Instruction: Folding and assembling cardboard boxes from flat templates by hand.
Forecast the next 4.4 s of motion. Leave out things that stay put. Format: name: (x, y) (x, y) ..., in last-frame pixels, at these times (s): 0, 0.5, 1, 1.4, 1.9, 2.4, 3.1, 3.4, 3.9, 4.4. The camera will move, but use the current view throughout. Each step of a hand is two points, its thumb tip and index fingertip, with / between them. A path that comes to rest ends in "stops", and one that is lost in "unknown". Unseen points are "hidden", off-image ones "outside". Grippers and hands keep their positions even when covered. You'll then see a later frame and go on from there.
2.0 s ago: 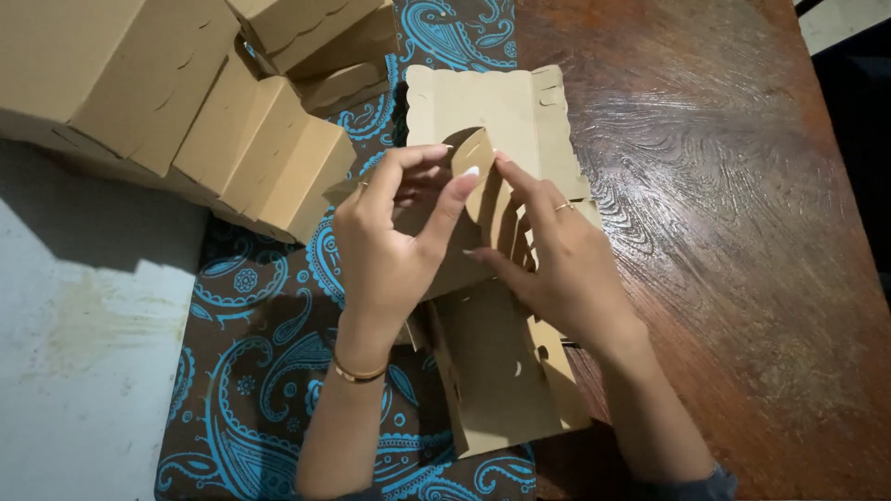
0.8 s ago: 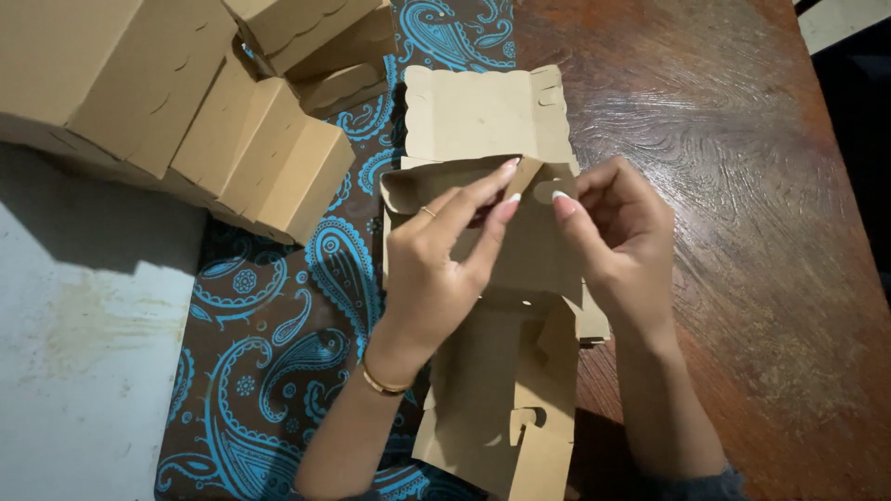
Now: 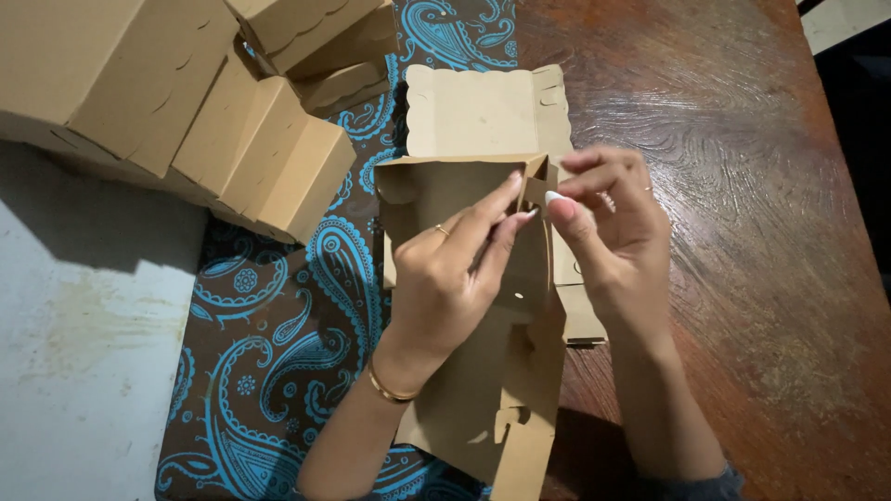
brown cardboard box template with scalloped lid: (501, 306) (502, 306) (520, 267) (503, 257) (503, 272) (507, 279) (517, 286) (520, 293) stops
left hand: (518, 218)/(517, 179) (522, 226)/(536, 195) (447, 188)/(424, 128) (483, 189)/(432, 124) (510, 215)/(470, 171) (489, 195)/(500, 188) (515, 213)/(523, 187) (531, 225)/(535, 200) (526, 224)/(525, 198) (530, 224)/(516, 203)
right hand: (556, 200)/(559, 197) (541, 203)/(563, 152) (627, 164)/(627, 132) (636, 150)/(657, 143) (536, 199)/(532, 181) (529, 198)/(531, 177) (553, 204)/(555, 190) (558, 196)/(565, 202) (538, 215)/(552, 188) (550, 229)/(552, 191)

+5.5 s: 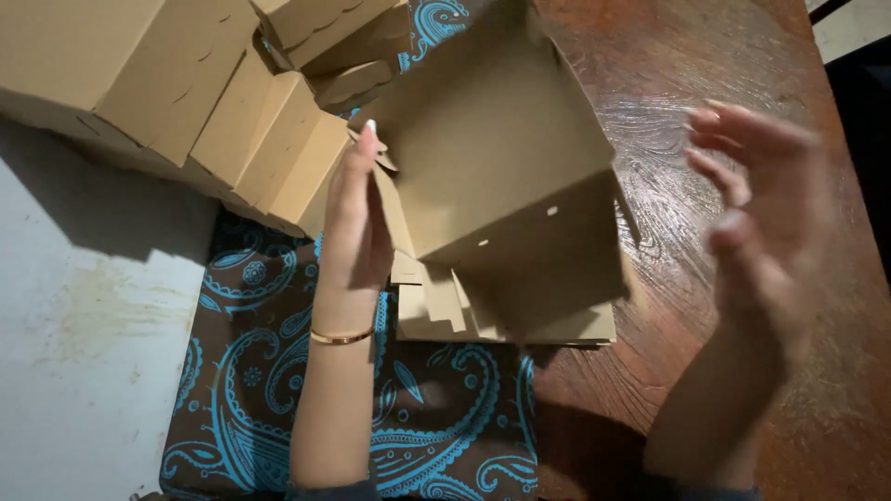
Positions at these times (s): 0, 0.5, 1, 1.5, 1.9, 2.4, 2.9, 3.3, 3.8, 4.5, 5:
brown cardboard box template with scalloped lid: (501, 188) (509, 188) (538, 209) (510, 223) (525, 210) (495, 189) (485, 189) stops
left hand: (372, 131)/(367, 175) (364, 134)/(410, 103) (479, 206)/(451, 140) (437, 199)/(437, 201) (435, 203)/(493, 197) (501, 227)/(525, 189) (513, 240)/(540, 186) (518, 244)/(545, 183) (519, 241)/(550, 186) (520, 252)/(556, 184) (508, 234)/(530, 172)
right hand: (713, 223)/(723, 127) (593, 274)/(613, 171) (578, 279)/(606, 182) (600, 250)/(603, 228) (625, 218)/(659, 243) (574, 220)/(595, 239) (571, 222)/(604, 248) (572, 223)/(603, 248) (567, 224)/(598, 253) (555, 221)/(579, 239) (556, 214)/(554, 212)

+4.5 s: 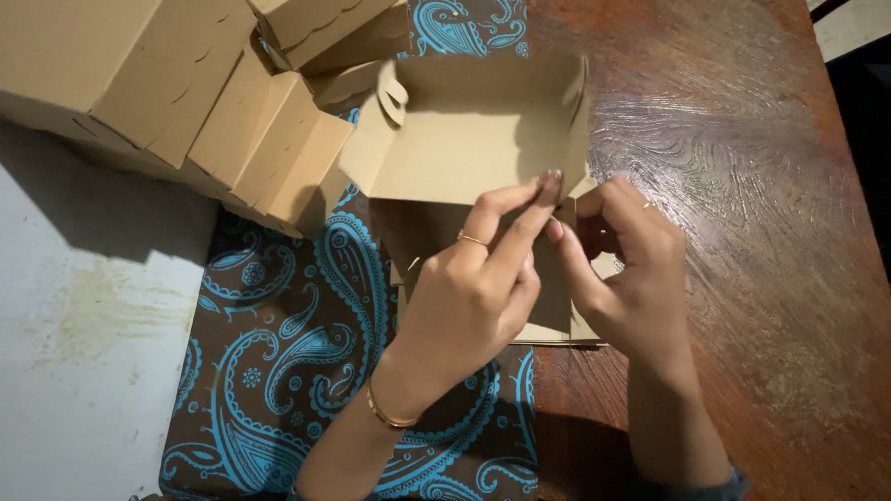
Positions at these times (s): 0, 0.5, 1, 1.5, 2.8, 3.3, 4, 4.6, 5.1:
brown cardboard box template with scalloped lid: (480, 192) (479, 188) (478, 178) (484, 178) (564, 160) (501, 154) (628, 188) (635, 174) (619, 167)
left hand: (520, 252)/(556, 184) (508, 234)/(530, 172) (527, 244)/(541, 164) (544, 263)/(569, 193) (475, 216)/(431, 110) (465, 181)/(399, 97) (566, 251)/(558, 238) (548, 246)/(550, 247) (523, 242)/(519, 211)
right hand: (555, 221)/(579, 239) (557, 214)/(554, 211) (561, 204)/(591, 189) (547, 226)/(572, 164) (680, 163)/(646, 171) (608, 150)/(647, 126) (630, 159)/(635, 148) (663, 141)/(656, 152) (606, 174)/(597, 192)

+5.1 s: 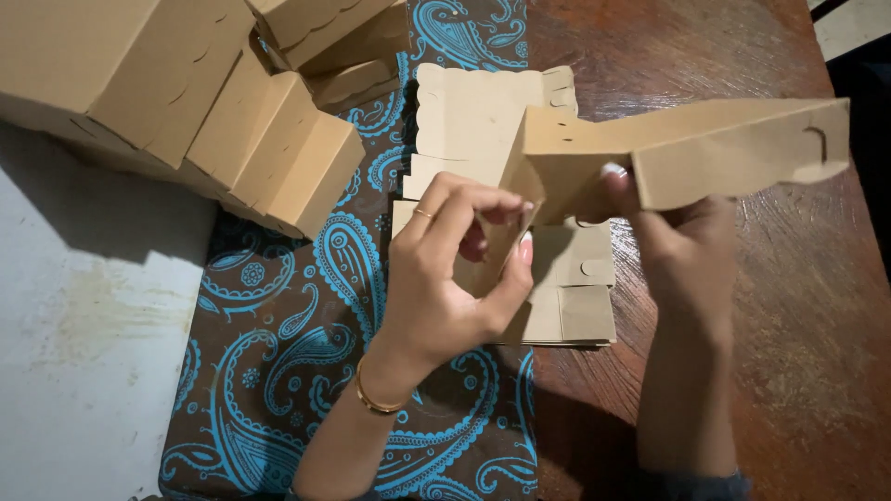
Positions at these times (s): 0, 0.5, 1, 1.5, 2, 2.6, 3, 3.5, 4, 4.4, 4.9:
brown cardboard box template with scalloped lid: (620, 167) (597, 201) (593, 205) (588, 193) (576, 209) (584, 221) (572, 207) (573, 199) (572, 199) (569, 200) (563, 187)
left hand: (523, 243)/(520, 211) (524, 222)/(505, 238) (520, 216)/(505, 228) (514, 219)/(504, 216) (527, 213)/(500, 190) (527, 212)/(546, 154) (525, 212)/(542, 157) (517, 209)/(533, 153) (519, 201)/(537, 153) (507, 209)/(540, 145) (492, 229)/(506, 134)
right hand: (607, 175)/(598, 193) (538, 230)/(548, 219) (536, 229)/(550, 217) (535, 225)/(545, 211) (530, 233)/(540, 217) (564, 237)/(549, 218) (538, 243)/(531, 201) (538, 250)/(523, 206) (550, 259)/(528, 207) (564, 241)/(549, 193) (637, 223)/(648, 153)

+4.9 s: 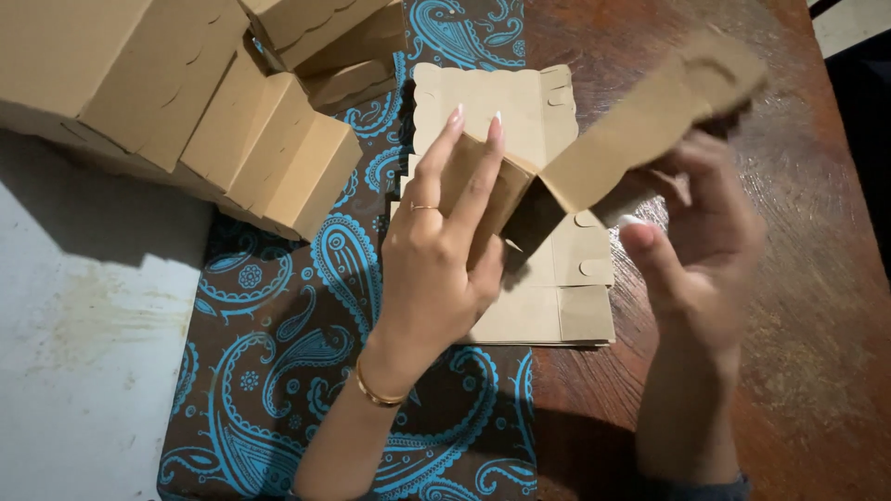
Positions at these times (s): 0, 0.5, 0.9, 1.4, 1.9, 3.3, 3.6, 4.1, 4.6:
brown cardboard box template with scalloped lid: (557, 188) (535, 195) (543, 201) (578, 160) (581, 146) (512, 187) (510, 186) (455, 201) (442, 215)
left hand: (487, 231)/(499, 135) (504, 252)/(467, 120) (547, 257)/(519, 142) (527, 259)/(473, 228) (446, 207)/(482, 177) (496, 209)/(499, 217) (506, 214)/(503, 207) (503, 230)/(517, 202) (511, 236)/(527, 186)
right hand: (631, 224)/(642, 153) (550, 248)/(558, 186) (597, 201)/(585, 193) (707, 167)/(763, 69) (667, 152)/(670, 119) (538, 213)/(594, 153) (524, 221)/(564, 174) (546, 229)/(564, 191) (539, 212)/(556, 187)

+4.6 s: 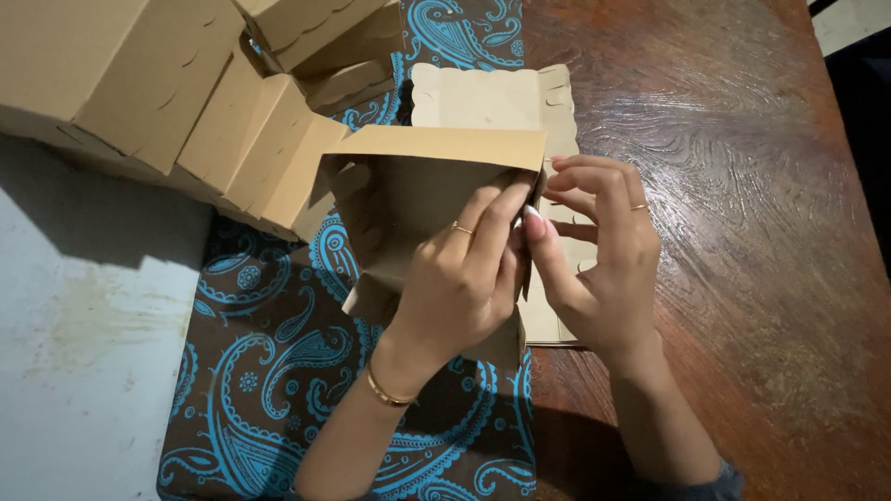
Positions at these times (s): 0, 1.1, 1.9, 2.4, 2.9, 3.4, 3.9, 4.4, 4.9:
brown cardboard box template with scalloped lid: (439, 216) (480, 230) (477, 230) (472, 230) (473, 230) (502, 223) (550, 258) (483, 196) (576, 188)
left hand: (508, 237)/(524, 187) (511, 207)/(504, 165) (514, 212)/(524, 179) (506, 207)/(519, 175) (517, 227)/(542, 192) (547, 249)/(554, 215) (445, 200)/(375, 99) (508, 196)/(408, 110) (528, 260)/(556, 198)
right hand: (535, 213)/(552, 188) (566, 196)/(566, 208) (554, 190)/(576, 227) (576, 187)/(571, 199) (557, 214)/(572, 147) (572, 188)/(601, 136) (671, 141)/(646, 122) (578, 196)/(561, 176) (680, 164)/(699, 165)

